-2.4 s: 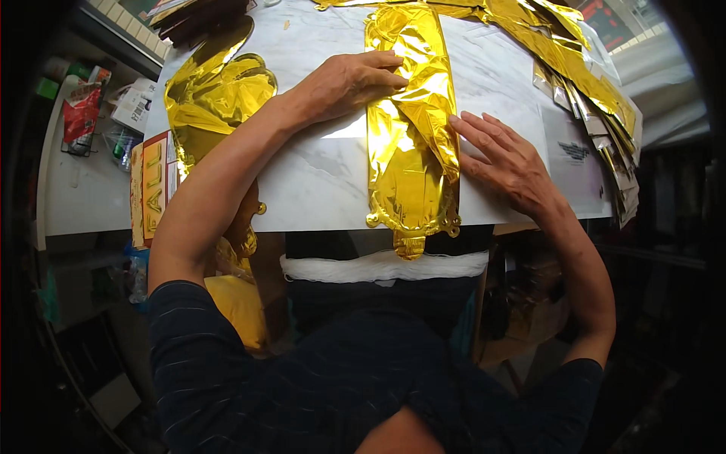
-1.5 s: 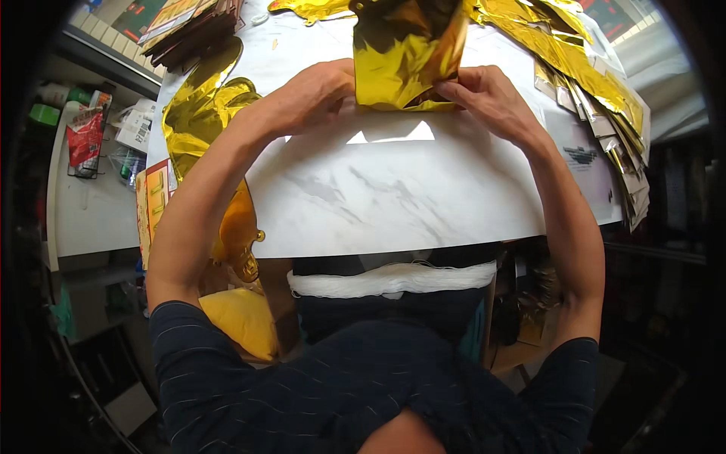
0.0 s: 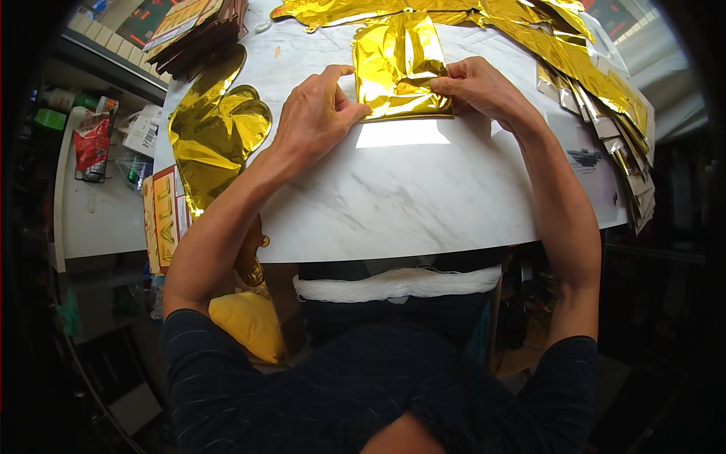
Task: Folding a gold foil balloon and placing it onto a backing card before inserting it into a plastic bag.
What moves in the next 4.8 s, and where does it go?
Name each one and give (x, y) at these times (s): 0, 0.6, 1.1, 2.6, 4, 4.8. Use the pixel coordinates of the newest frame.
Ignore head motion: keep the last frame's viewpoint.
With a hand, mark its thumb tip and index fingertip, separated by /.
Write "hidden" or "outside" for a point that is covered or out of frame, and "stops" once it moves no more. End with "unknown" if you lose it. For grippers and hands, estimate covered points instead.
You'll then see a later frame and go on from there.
left hand: (359, 108)/(347, 71) (392, 82)/(397, 40) (402, 89)/(409, 52) (411, 95)/(405, 51) (415, 105)/(424, 66) (415, 108)/(407, 63)
right hand: (428, 82)/(435, 98) (427, 84)/(439, 97) (440, 99)/(449, 97) (440, 148)/(440, 103) (438, 150)/(436, 86) (453, 120)/(446, 83)

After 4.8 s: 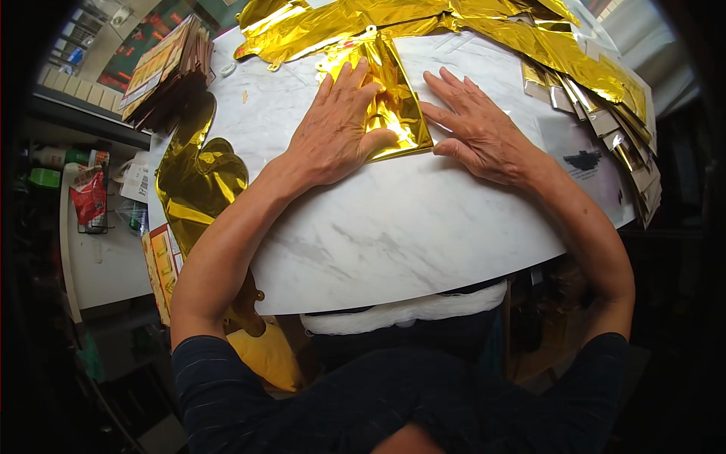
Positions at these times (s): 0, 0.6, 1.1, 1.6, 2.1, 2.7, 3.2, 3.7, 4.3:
left hand: (392, 137)/(378, 88) (389, 140)/(392, 95) (389, 140)/(383, 90) (385, 138)/(396, 102) (383, 136)/(401, 100) (392, 136)/(401, 99) (393, 134)/(412, 102) unknown
right hand: (434, 145)/(422, 104) (414, 158)/(400, 111) (420, 165)/(406, 122) unknown

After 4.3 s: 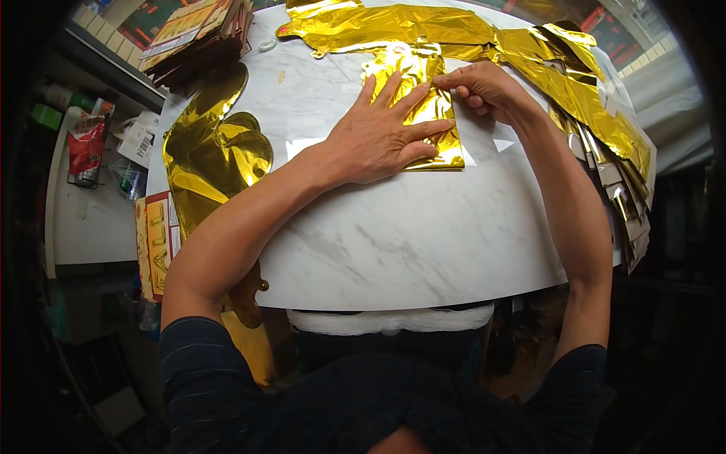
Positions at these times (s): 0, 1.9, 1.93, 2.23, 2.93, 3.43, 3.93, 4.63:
gold foil balloon: (414, 108) (404, 235) (404, 235) stops
left hand: (432, 152)/(449, 122) (379, 267)/(357, 264) (379, 266)/(357, 263) (375, 259)/(357, 233) (418, 346)/(430, 312) (418, 332)/(428, 266) (416, 319)/(427, 264) (419, 312)/(428, 263)
right hand: (436, 78)/(447, 89) (453, 251)/(460, 255) (452, 249)/(458, 253) (449, 245)/(464, 249) (447, 243)/(470, 250) (448, 244)/(469, 253) (447, 255)/(467, 256) (452, 282)/(442, 262)

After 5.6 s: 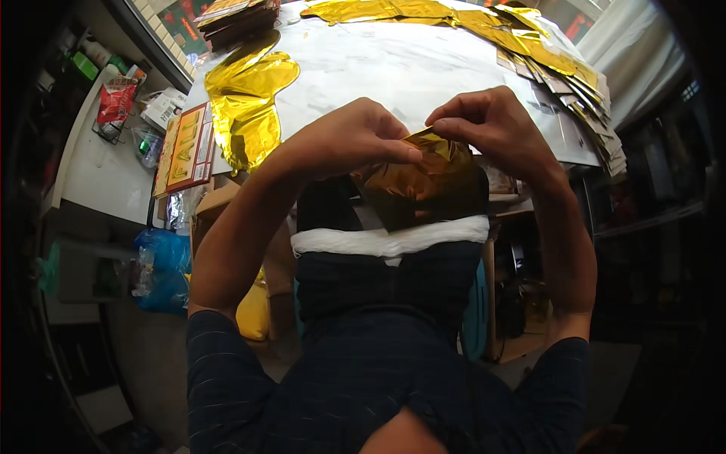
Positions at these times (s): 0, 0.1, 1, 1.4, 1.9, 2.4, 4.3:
gold foil balloon: (420, 179) (424, 205) (415, 217) (412, 222) (418, 218) (405, 225) (380, 237)
left hand: (416, 158)/(411, 158) (415, 176)/(405, 184) (396, 204)/(399, 216) (399, 227)/(396, 232) (395, 241)/(390, 240) (283, 191)/(276, 183) (172, 133)/(163, 138)
right hand: (437, 126)/(431, 124) (431, 145)/(429, 144) (420, 213)/(412, 203) (415, 216)/(410, 212) (416, 215)/(413, 209) (410, 225)/(410, 213) (381, 239)/(381, 231)

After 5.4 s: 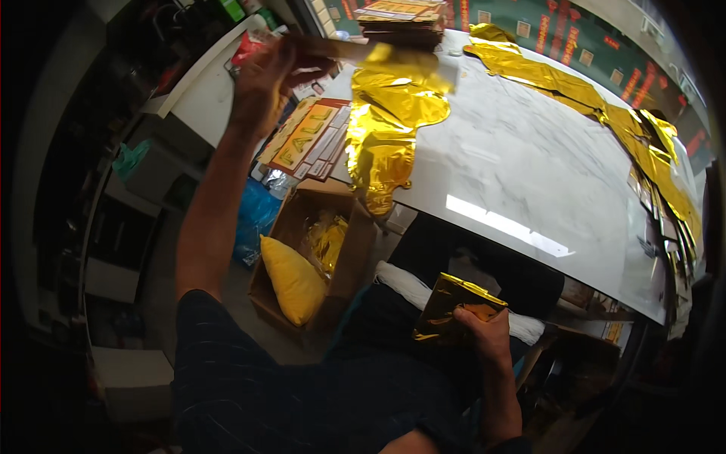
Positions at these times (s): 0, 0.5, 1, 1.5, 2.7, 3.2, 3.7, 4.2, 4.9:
gold foil balloon: (457, 311) (484, 320) (516, 298) (542, 278) (570, 268) (587, 257) (549, 167) (541, 170) (546, 183)
printed cardboard backing card: (369, 57) (509, 145) (522, 161) (534, 178) (528, 177) (528, 177) (528, 177) (527, 177) (540, 186)
small white ribbon coil: (455, 51) (455, 51) (455, 51) (455, 51) (467, 53) (532, 165) (507, 140) hidden hidden
left hand: (282, 44)/(312, 51) (469, 151)/(472, 99) (478, 152)/(479, 134) (493, 162)/(476, 167) (462, 54)/(463, 49) (504, 163)/(529, 167) (504, 134)/(491, 121) (518, 148)/(503, 150) (537, 179)/(531, 170)
right hand: (457, 311)/(459, 302) (481, 320)/(483, 313) (510, 299)/(510, 289) (539, 283)/(543, 271) (569, 277)/(573, 263) (593, 260)/(596, 242) (549, 157)/(549, 162) (541, 160)/(543, 165) (548, 171)/(546, 176)

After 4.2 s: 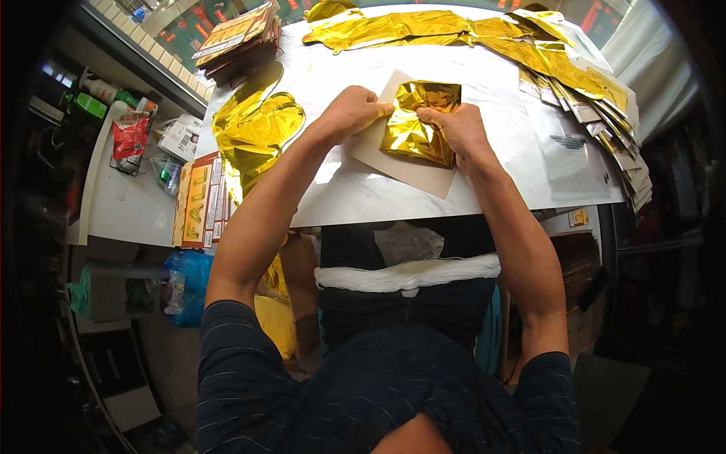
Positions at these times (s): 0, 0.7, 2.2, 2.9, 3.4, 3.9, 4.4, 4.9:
gold foil balloon: (422, 123) (428, 136) (476, 238) (469, 244) (469, 243) (481, 260) (507, 280) (524, 282)
printed cardboard backing card: (410, 136) (422, 143) (465, 240) (461, 244) (462, 241) (474, 258) (501, 277) (517, 278)
left hand: (390, 112)/(377, 121) (416, 139)/(410, 129) (460, 191)/(469, 172) (471, 206)/(463, 191) (467, 199)/(448, 193) (512, 173)/(508, 161) (568, 174)/(570, 168) (541, 129)/(558, 127)
right hand: (417, 114)/(423, 116) (424, 125)/(427, 128) (481, 240)/(476, 232) (475, 248)/(472, 235) (478, 246)/(474, 234) (492, 265)/(489, 257) (515, 284)/(513, 276) (529, 283)/(527, 277)

